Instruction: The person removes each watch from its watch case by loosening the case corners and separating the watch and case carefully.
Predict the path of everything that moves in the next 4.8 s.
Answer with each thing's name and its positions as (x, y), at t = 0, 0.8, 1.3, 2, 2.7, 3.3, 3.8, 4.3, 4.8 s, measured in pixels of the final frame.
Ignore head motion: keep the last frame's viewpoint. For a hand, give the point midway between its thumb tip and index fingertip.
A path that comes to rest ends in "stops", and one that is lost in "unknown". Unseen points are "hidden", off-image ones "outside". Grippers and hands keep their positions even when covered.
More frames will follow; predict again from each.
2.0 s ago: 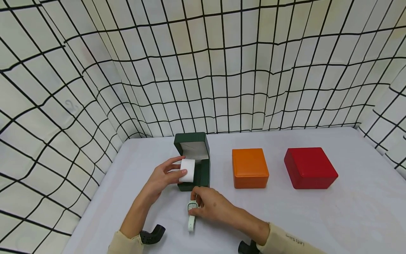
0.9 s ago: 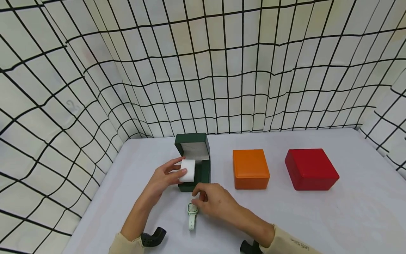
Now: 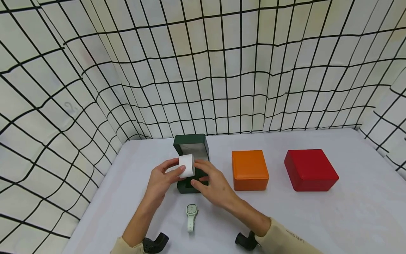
white watch cushion: (187, 166) (189, 167) (190, 166) (191, 169) (191, 170) (193, 172) stops
left hand: (175, 163) (178, 167) (179, 168) (180, 169) (180, 170) (182, 172) stops

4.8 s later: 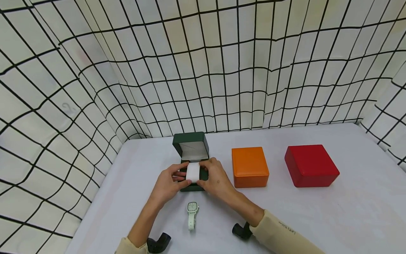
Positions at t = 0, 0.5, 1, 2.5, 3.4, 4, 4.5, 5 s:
left hand: (182, 172) (183, 172) (183, 172) (197, 163) (213, 169) (223, 173) (228, 174) (228, 172)
right hand: (190, 173) (191, 173) (190, 173) (206, 158) (231, 155) (244, 155) (248, 160) (243, 165)

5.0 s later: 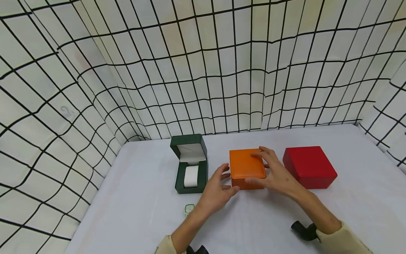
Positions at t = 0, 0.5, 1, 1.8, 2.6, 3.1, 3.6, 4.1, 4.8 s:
orange watch case: (247, 169) (247, 169) (248, 168) (248, 168) (247, 168) (247, 166) (247, 164) (246, 162) (246, 160)
right hand: (241, 167) (242, 167) (245, 165) (245, 162) (245, 156) (245, 153) (243, 147) (241, 142) (240, 134)

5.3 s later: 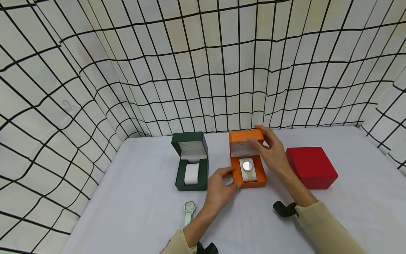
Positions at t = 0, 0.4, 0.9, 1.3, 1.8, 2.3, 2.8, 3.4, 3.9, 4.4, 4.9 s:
left hand: (230, 176) (230, 176) (229, 175) (230, 175) (230, 174) (230, 174) (230, 174) (230, 174) (230, 174) (228, 164) (233, 157)
right hand: (244, 133) (244, 130) (246, 134) (251, 145) (240, 161) (237, 167) (239, 168) (238, 168) (240, 164) stops

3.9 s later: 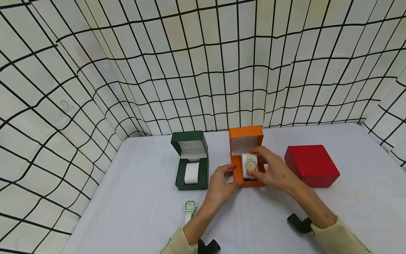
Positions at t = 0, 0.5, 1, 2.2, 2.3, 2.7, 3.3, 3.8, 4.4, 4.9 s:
left hand: (230, 173) (228, 163) (233, 156) (234, 156) (234, 157) (237, 159) (237, 160) stops

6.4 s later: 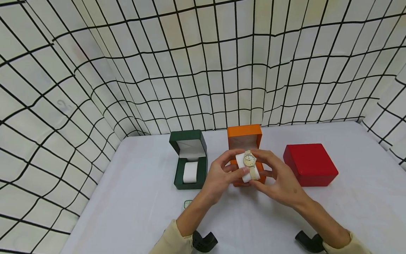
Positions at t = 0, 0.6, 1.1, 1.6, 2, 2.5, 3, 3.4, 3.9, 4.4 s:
cream watch with round gold face: (249, 162) (250, 161) (250, 163) (252, 162) (252, 163) (256, 162) (261, 158) (260, 159) (257, 166) (256, 169)
white watch cushion: (247, 167) (248, 168) (247, 168) (247, 167) (246, 168) (246, 168) (244, 167) (242, 164) (240, 164) (239, 164)
right hand: (242, 166) (245, 167) (247, 168) (245, 168) (244, 165) (248, 162) (253, 158) (253, 159) (251, 165) (251, 169)

